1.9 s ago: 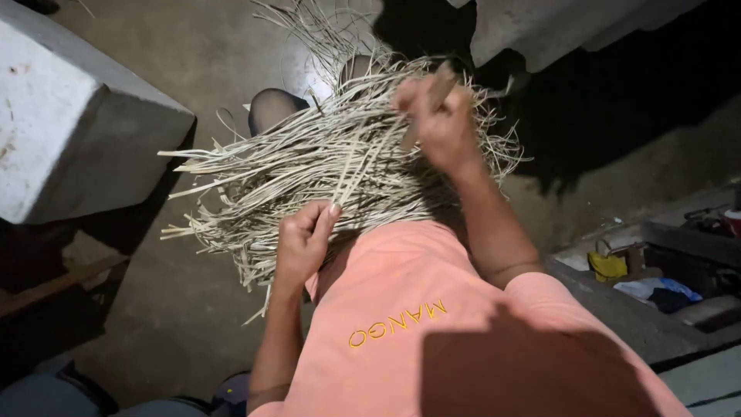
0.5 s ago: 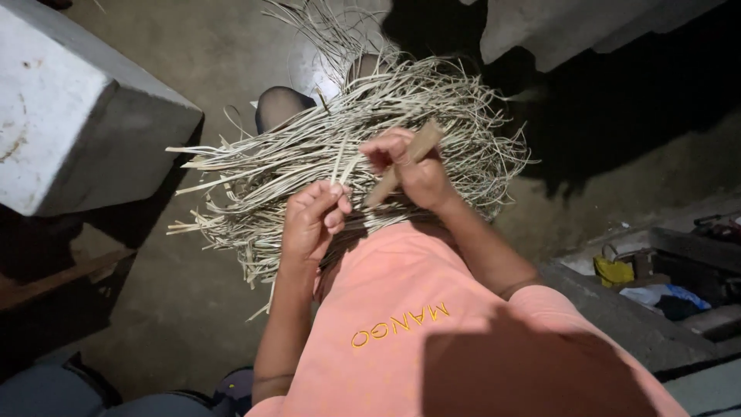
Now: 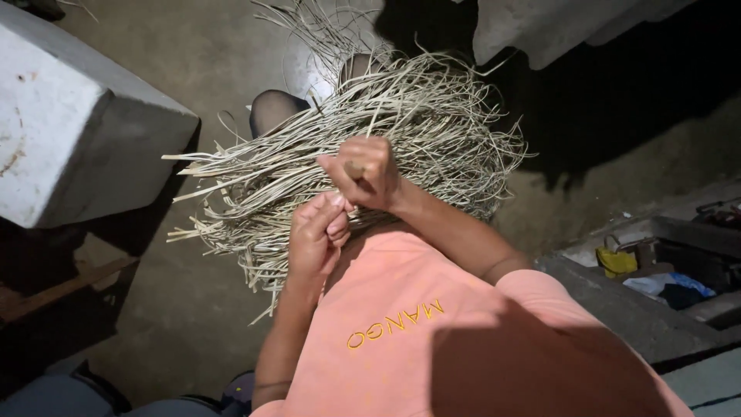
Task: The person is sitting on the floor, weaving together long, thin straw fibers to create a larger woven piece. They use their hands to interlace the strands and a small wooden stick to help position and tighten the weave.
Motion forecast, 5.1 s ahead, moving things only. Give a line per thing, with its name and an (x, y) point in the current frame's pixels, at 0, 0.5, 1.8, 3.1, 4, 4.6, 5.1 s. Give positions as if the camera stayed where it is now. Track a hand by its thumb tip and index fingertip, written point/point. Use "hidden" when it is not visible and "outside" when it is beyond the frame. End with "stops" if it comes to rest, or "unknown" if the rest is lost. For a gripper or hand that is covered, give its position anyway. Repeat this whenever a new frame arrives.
flat wooden stick: (358, 174) (468, 69) (390, 129) hidden (423, 94) (340, 156) (277, 203)
small bunch of long straw strips: (351, 195) (387, 169) (324, 181) (346, 142) (277, 198) (203, 58) (249, 183)
left hand: (336, 199)/(348, 207) (326, 262)/(337, 269) (269, 224)/(266, 229) (341, 174)/(355, 170) (134, 343)/(138, 339) (192, 210)/(192, 204) (176, 316)/(173, 313)
right hand: (325, 160)/(351, 183) (450, 44)/(443, 71) (362, 96)/(380, 124) (406, 121)/(401, 132) (389, 75)/(400, 93) (349, 129)/(348, 129) (233, 195)/(230, 200)

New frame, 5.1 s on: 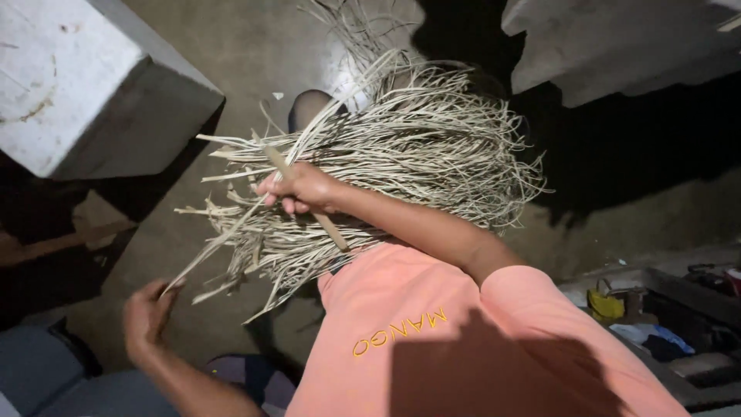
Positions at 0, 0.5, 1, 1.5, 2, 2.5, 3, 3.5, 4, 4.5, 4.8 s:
flat wooden stick: (307, 199) (329, 181) (354, 162) (380, 141) (429, 118) (420, 138) (424, 147) (424, 87) (438, 122) (450, 152) (456, 168)
small bunch of long straw strips: (278, 174) (277, 184) (230, 224) (363, 104) (372, 111) (382, 92) (402, 101) (393, 142) (451, 149) (432, 108) (419, 141)
left hand: (180, 293)/(177, 289) (268, 285)/(253, 278) (131, 314)/(139, 315) (357, 156)/(339, 144) (351, 153)/(360, 161) (370, 150)/(379, 155) (380, 166)/(389, 176) (371, 185)/(362, 208) (226, 206)/(230, 197) (364, 149)/(361, 161) (399, 160)/(383, 174)
right hand: (267, 184)/(261, 189) (247, 247)/(284, 257) (270, 164)/(269, 179) (344, 118)/(352, 128) (426, 79)/(399, 93) (406, 117)/(379, 103) (394, 143)/(362, 146) (398, 64)/(392, 92) (725, 72)/(735, 35) outside (453, 140)/(438, 136)

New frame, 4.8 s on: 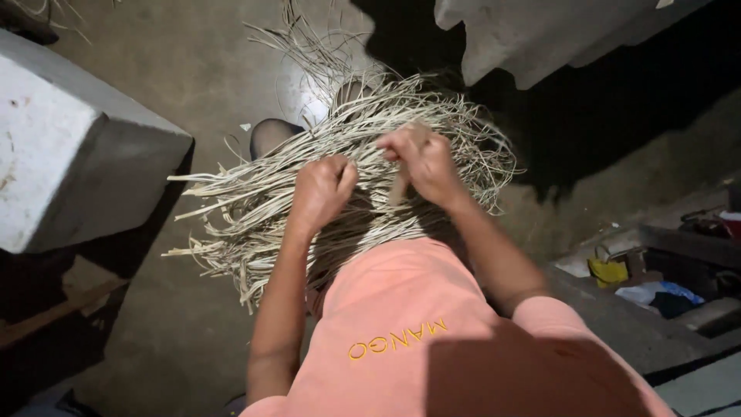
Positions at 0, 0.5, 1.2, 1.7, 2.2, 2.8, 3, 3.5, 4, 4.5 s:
flat wooden stick: (408, 164) (405, 163) (453, 130) (485, 117) (454, 127) (379, 146) (376, 144) (374, 146) (400, 93) (461, 101)
small bunch of long straw strips: (370, 145) (371, 156) (408, 185) (314, 195) (357, 196) (344, 182) (348, 183) (355, 188) (371, 204) (338, 199)
left hand: (354, 166)/(343, 183) (376, 186)/(360, 197) (365, 244)/(363, 257) (92, 357)/(75, 381) (5, 326)/(9, 295) (380, 201)/(379, 192) (380, 183)/(385, 191) (376, 182)/(371, 190) (363, 222)/(373, 233) (336, 210)/(351, 216)
right hand: (398, 139)/(385, 137) (388, 133)/(376, 119) (442, 89)/(436, 119) (487, 74)/(477, 101) (446, 86)/(445, 113) (364, 136)/(371, 135) (360, 136)/(368, 135) (358, 142)/(369, 145) (384, 81)/(397, 97) (434, 86)/(424, 83)

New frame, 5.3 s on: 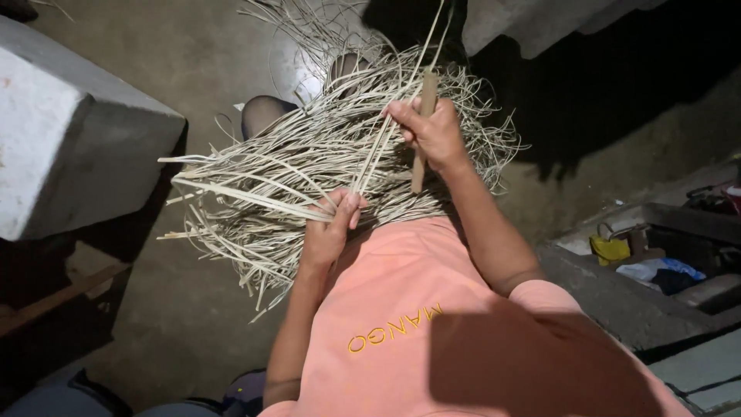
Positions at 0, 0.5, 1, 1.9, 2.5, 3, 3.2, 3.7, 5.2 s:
flat wooden stick: (424, 132) (401, 176) (409, 173) (403, 181) (399, 173) (394, 174) (399, 169) stops
small bunch of long straw strips: (361, 183) (366, 171) (369, 169) (373, 162) (370, 161) (374, 165) (373, 161) (378, 160) (370, 160)
left hand: (355, 194)/(369, 204) (364, 176)/(379, 183) (366, 176)/(379, 178) (377, 172)/(386, 169) (371, 168)/(378, 159) (378, 170)/(382, 162) (376, 168)/(380, 164) (378, 168)/(384, 168) (372, 165)/(382, 169)
right hand: (388, 107)/(395, 120) (363, 155)/(375, 168) (369, 158)/(375, 161) (375, 152)/(378, 156) (376, 161)/(376, 159) (376, 151)/(377, 158) (377, 140)/(378, 155) (380, 140)/(373, 146) (374, 154)/(372, 149)

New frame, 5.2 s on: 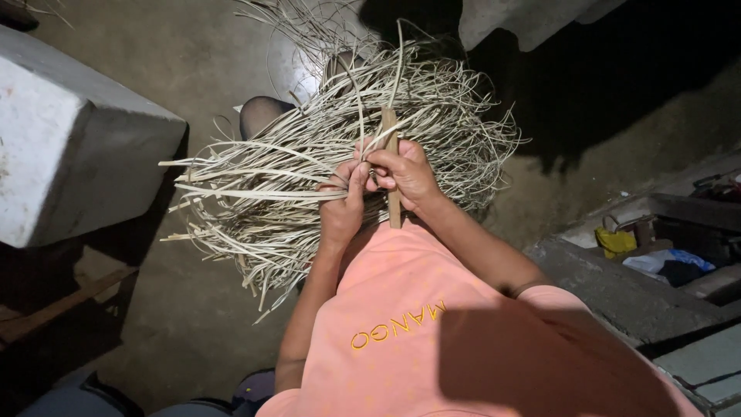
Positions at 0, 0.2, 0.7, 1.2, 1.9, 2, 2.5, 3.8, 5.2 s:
flat wooden stick: (393, 168) (391, 169) (406, 173) (398, 173) (426, 161) (413, 178) (395, 162) (397, 149) (361, 144)
small bunch of long straw strips: (362, 162) (362, 163) (349, 165) (346, 191) (335, 172) (336, 173) (340, 177) (324, 181) (217, 267)
left hand: (364, 167)/(374, 170) (362, 168)/(373, 171) (346, 168)/(359, 174) (360, 186)/(372, 194) (331, 176)/(341, 185) (334, 180)/(344, 187) (335, 185)/(348, 193) (319, 191)/(318, 209) (204, 286)/(199, 270)
right hand: (366, 156)/(364, 151) (366, 154)/(365, 152) (395, 152)/(379, 166) (358, 163)/(366, 175) (404, 171)/(425, 173) (392, 174)/(405, 192) (385, 138)/(352, 135) (375, 133)/(360, 133) (331, 110)/(352, 134)

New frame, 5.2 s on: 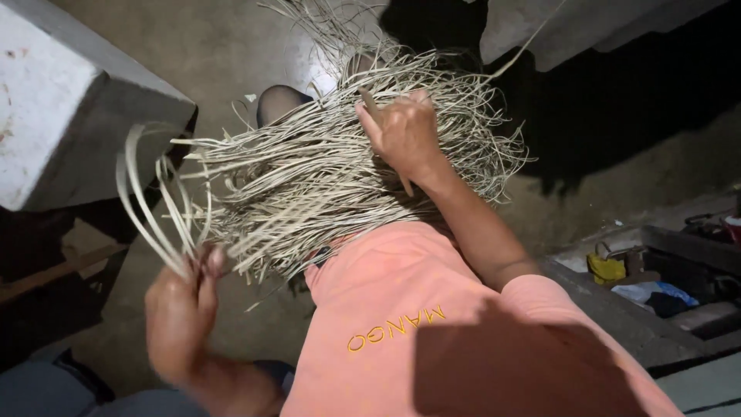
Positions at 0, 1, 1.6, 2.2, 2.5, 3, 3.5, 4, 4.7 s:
flat wooden stick: (388, 142) (396, 149) (384, 141) (402, 154) (391, 142) (428, 118) (483, 66) (539, 109) (390, 141)
small bunch of long straw strips: (232, 249) (353, 166) (363, 166) (363, 174) (373, 177) (380, 204) (359, 236) (335, 185) (356, 196)
left hand: (218, 267)/(213, 251) (369, 167)/(376, 174) (381, 169)/(362, 196) (382, 174)/(385, 203) (384, 177)/(389, 202) (375, 219)/(384, 229) (348, 252)/(358, 262) (333, 193)/(345, 199) (353, 206)/(366, 216)
right hand: (363, 105)/(380, 132) (357, 127)/(386, 141) (358, 136)/(377, 143) (361, 129)/(383, 134) (356, 126)/(376, 136) (401, 79)/(413, 104) (468, 22)/(482, 56) (554, 86)/(530, 85) (359, 117)/(362, 137)

